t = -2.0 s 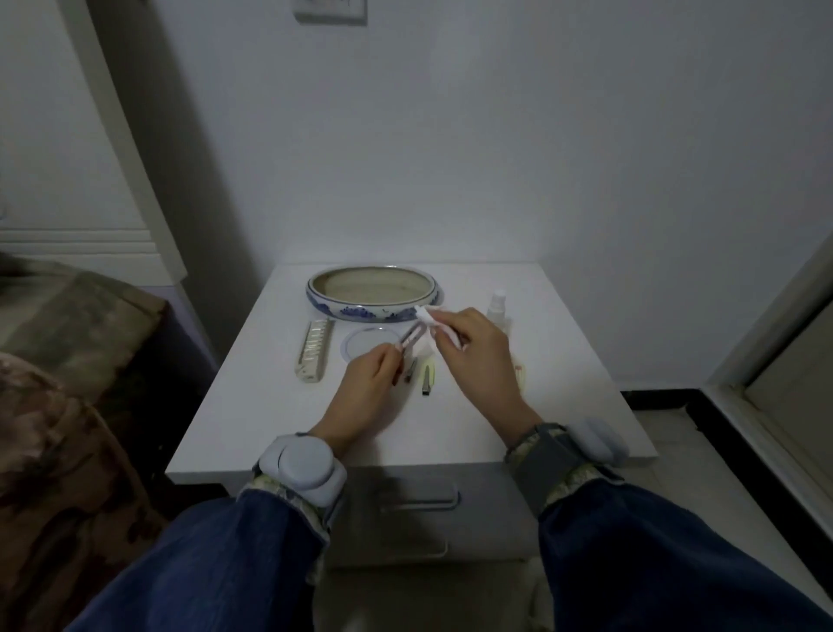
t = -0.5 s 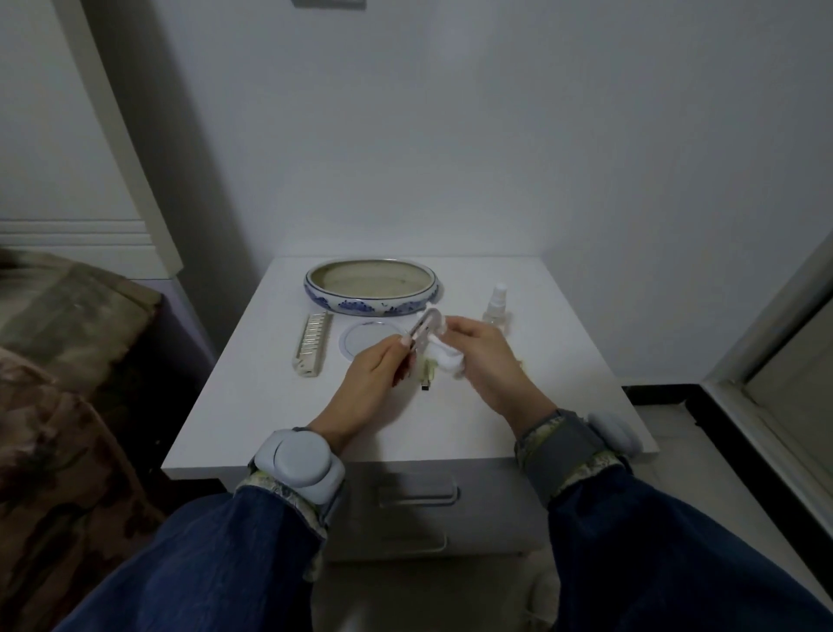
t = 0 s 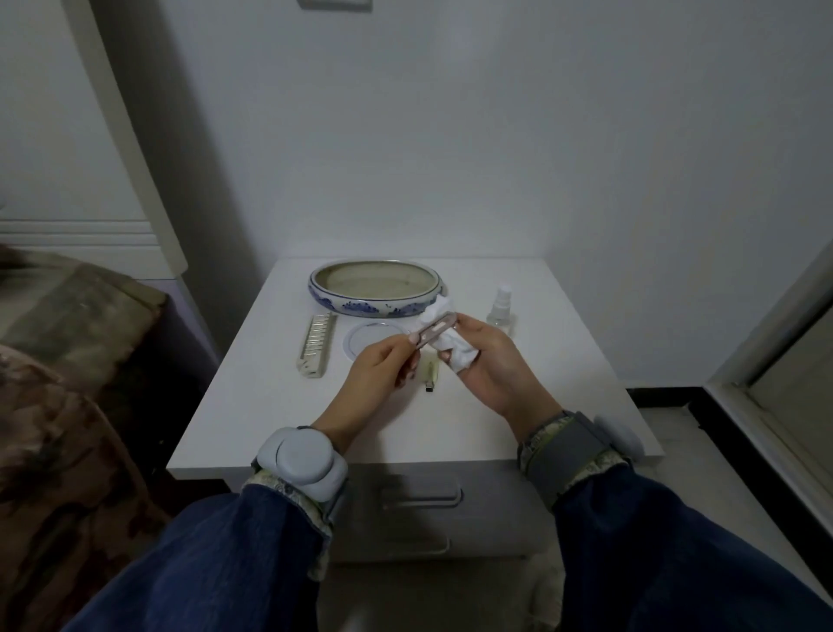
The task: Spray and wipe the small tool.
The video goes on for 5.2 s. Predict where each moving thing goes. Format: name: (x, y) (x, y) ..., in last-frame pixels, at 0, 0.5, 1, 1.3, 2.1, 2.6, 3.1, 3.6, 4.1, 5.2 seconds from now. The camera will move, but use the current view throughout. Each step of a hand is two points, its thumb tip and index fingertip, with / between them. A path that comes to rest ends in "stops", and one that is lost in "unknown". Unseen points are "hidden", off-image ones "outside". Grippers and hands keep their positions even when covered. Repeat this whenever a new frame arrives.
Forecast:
pinkish-brown hair clip: (435, 331) (412, 342) (428, 336) (421, 349) (427, 340) (418, 331) (429, 325) (432, 331) (424, 332) (423, 343)
white tissue: (449, 336) (420, 329) (463, 320) (433, 336) (448, 330) (416, 338) (461, 339) (445, 347) (459, 306) (444, 330)
left hand: (413, 333)/(415, 366) (402, 333)/(406, 364) (413, 346)/(411, 372) (413, 352)/(413, 370) (409, 345)/(412, 360) (398, 339)/(403, 362) (414, 333)/(415, 362) (412, 337)/(408, 367) (408, 337)/(407, 366) (415, 341)/(412, 371)
right hand: (445, 324)/(427, 312) (426, 339)/(414, 316) (464, 321)/(456, 303) (431, 339)/(420, 331) (447, 333)/(436, 319) (427, 342)/(414, 329) (457, 321)/(449, 309) (438, 336)/(420, 324) (464, 311)/(458, 287) (446, 336)/(432, 319)

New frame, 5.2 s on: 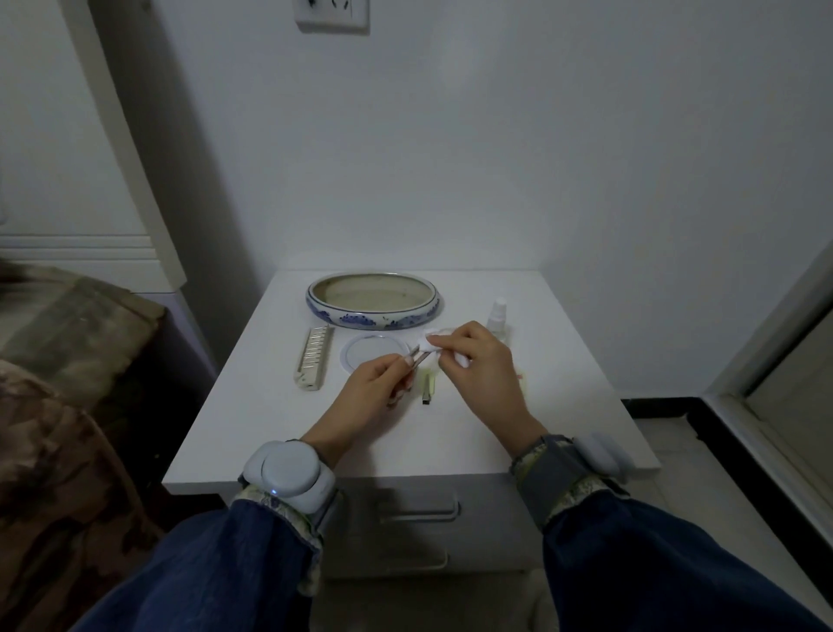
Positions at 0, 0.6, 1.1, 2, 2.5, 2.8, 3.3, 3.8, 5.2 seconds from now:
pinkish-brown hair clip: (419, 356) (411, 359) (422, 337) (409, 334) (417, 365) (417, 375) (419, 383) stops
white tissue: (440, 343) (425, 348) (457, 349) (471, 336) (457, 346) (458, 348) (460, 379) (467, 382) (454, 389)
cream hair clip: (522, 384) (522, 384) hidden hidden hidden hidden hidden hidden (498, 383)
left hand: (411, 353)/(408, 384) (408, 351)/(407, 382) (405, 347)/(409, 377) (395, 339)/(403, 372) (416, 370)/(403, 398) (426, 382)/(401, 398) (410, 368)/(393, 395) (395, 362)/(383, 391) (399, 361)/(389, 392)
right hand: (442, 348)/(428, 332) (431, 352)/(419, 334) (452, 339)/(443, 333) (467, 328)/(460, 299) (461, 344)/(444, 330) (463, 344)/(447, 331) (456, 355)/(462, 367) (468, 360)/(474, 373) (506, 366)/(493, 357)

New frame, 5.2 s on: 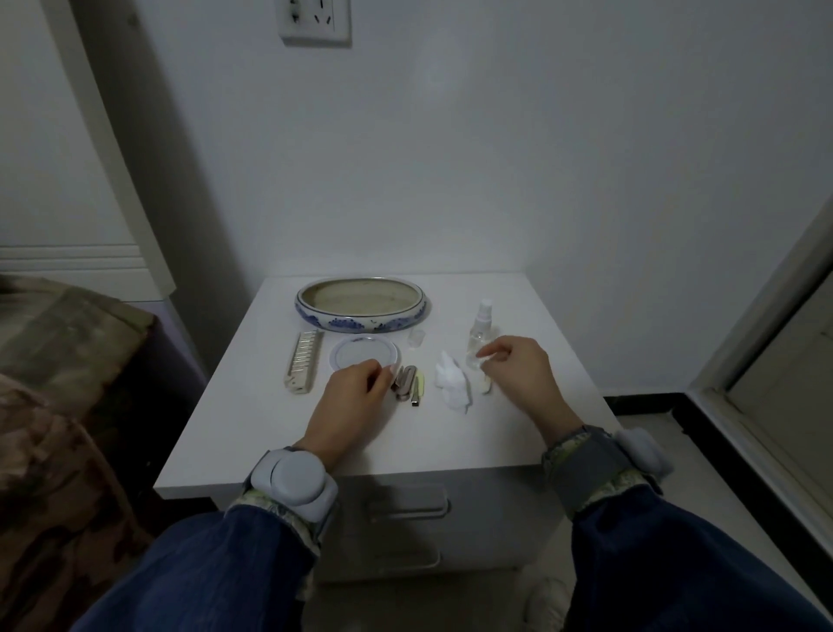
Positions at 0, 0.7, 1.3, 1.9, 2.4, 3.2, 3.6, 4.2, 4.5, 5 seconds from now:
cream hair clip: (483, 379) (437, 362) (404, 364) (426, 347) (418, 355) (406, 346) (424, 335) (408, 337) stops
small clear spray bottle: (480, 330) (480, 330) (480, 330) (480, 330) (480, 330) (476, 327) (494, 321) (457, 341) (484, 326) (515, 333)
left hand: (388, 361)/(378, 391) (422, 349)/(423, 378) (386, 345)/(396, 369) (399, 343)/(406, 366) (402, 348)/(403, 375) (388, 343)/(394, 365) (405, 333)/(411, 354) (392, 335)/(399, 356) (389, 336)/(395, 356) (388, 339)/(394, 361)
right hand: (491, 363)/(479, 356) (449, 358)/(453, 354) (411, 362)/(412, 359) (411, 359)/(423, 359) (428, 346)/(429, 358) (462, 334)/(497, 298) (478, 332)/(497, 276) (453, 358)/(442, 313) (473, 341)/(476, 290) (494, 335)/(520, 303)

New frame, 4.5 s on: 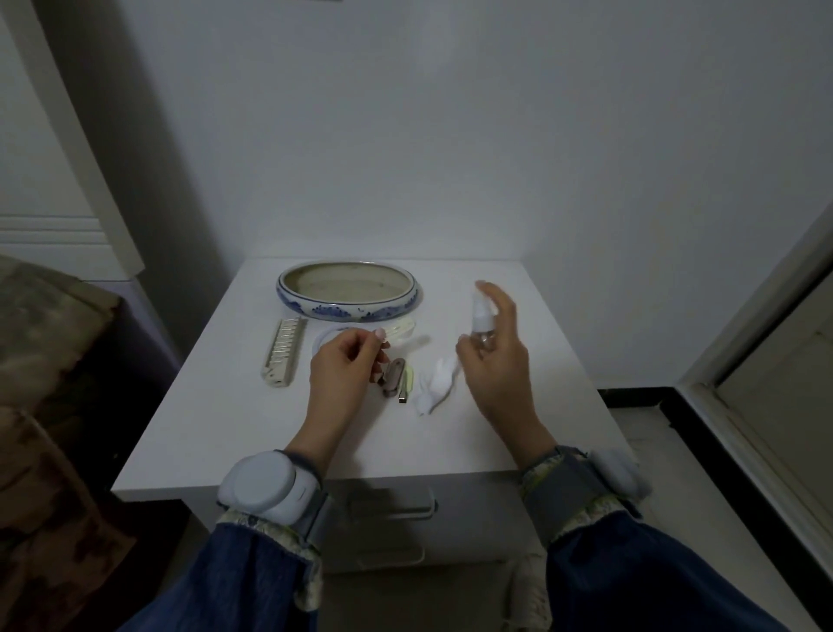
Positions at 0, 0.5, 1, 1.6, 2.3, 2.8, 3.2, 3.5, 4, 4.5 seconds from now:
white tissue: (436, 384) (436, 384) (441, 380) (426, 335) (446, 331) (428, 347) (407, 357) (436, 346) (423, 355) (406, 350)
cream hair clip: (397, 331) (398, 333) (396, 334) (404, 346) (412, 345) (408, 353) (411, 351) (413, 350) (413, 342) hidden
small clear spray bottle: (483, 326) (514, 331) (518, 339) stops
left hand: (377, 328)/(383, 351) (375, 331)/(381, 356) (374, 331)/(380, 355) (383, 342)/(388, 368) (390, 345)/(391, 370) (400, 350)/(399, 376) (396, 351)/(392, 379) (399, 349)/(399, 376) (398, 342)/(401, 367) (393, 350)/(396, 376)
right hand: (468, 337)/(472, 282) (489, 330)/(518, 297) (407, 398)/(422, 368) (425, 341)/(423, 333) (446, 335)/(441, 327) (428, 355)/(424, 348) (404, 358)/(406, 356) (439, 351)/(432, 344) (422, 350)/(425, 343) (411, 352)/(411, 351)

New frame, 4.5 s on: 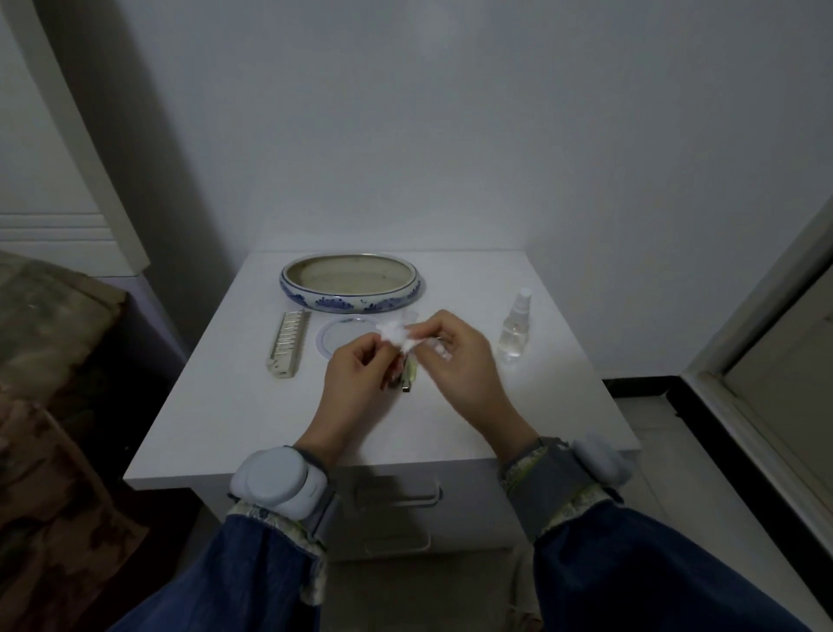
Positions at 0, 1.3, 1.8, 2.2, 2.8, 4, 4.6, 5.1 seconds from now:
white tissue: (406, 337) (438, 349) (448, 360) (458, 336) (436, 349) (449, 328) (437, 331) (427, 334)
cream hair clip: hidden (413, 341) (419, 341) (399, 323) (411, 338) (406, 333) (409, 335) (408, 339)
left hand: (395, 340)/(398, 366) (399, 343)/(403, 366) (402, 343)/(413, 355) (384, 329)/(395, 346) (396, 339)/(400, 365) stops
right hand: (413, 342)/(412, 340) (427, 335)/(419, 327) (428, 340)/(421, 332) (455, 313)/(447, 307) (427, 336)/(429, 327) (451, 316)/(449, 307) (435, 323)/(439, 318) (431, 333)/(426, 328)

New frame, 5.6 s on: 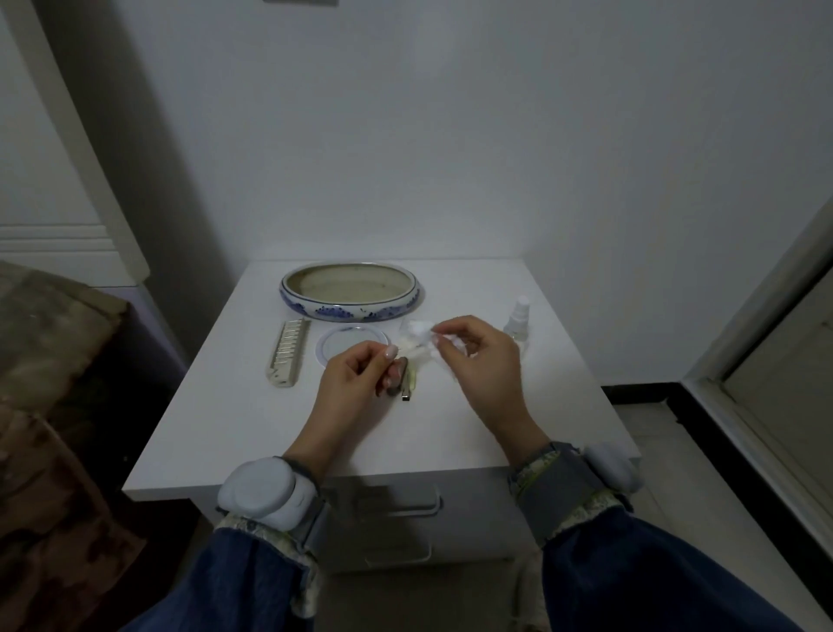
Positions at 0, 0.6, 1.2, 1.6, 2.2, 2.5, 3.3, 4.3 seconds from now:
white tissue: (432, 339) (444, 365) (441, 372) (444, 359) (452, 344) (430, 351) (459, 345) (452, 390)
cream hair clip: (409, 347) (413, 348) (415, 358) (414, 346) (413, 345) (406, 349) (411, 338) (409, 370)
left hand: (393, 346)/(399, 369) (398, 350)/(404, 373) (402, 354)/(398, 385) (390, 336)/(407, 372) (390, 347)/(401, 356) stops
right hand: (438, 337)/(433, 332) (429, 344)/(426, 335) (426, 351)/(434, 350) (430, 341)/(438, 341) (443, 335)/(442, 326) (420, 350)/(416, 343) (458, 330)/(452, 322) (417, 361)/(414, 360)

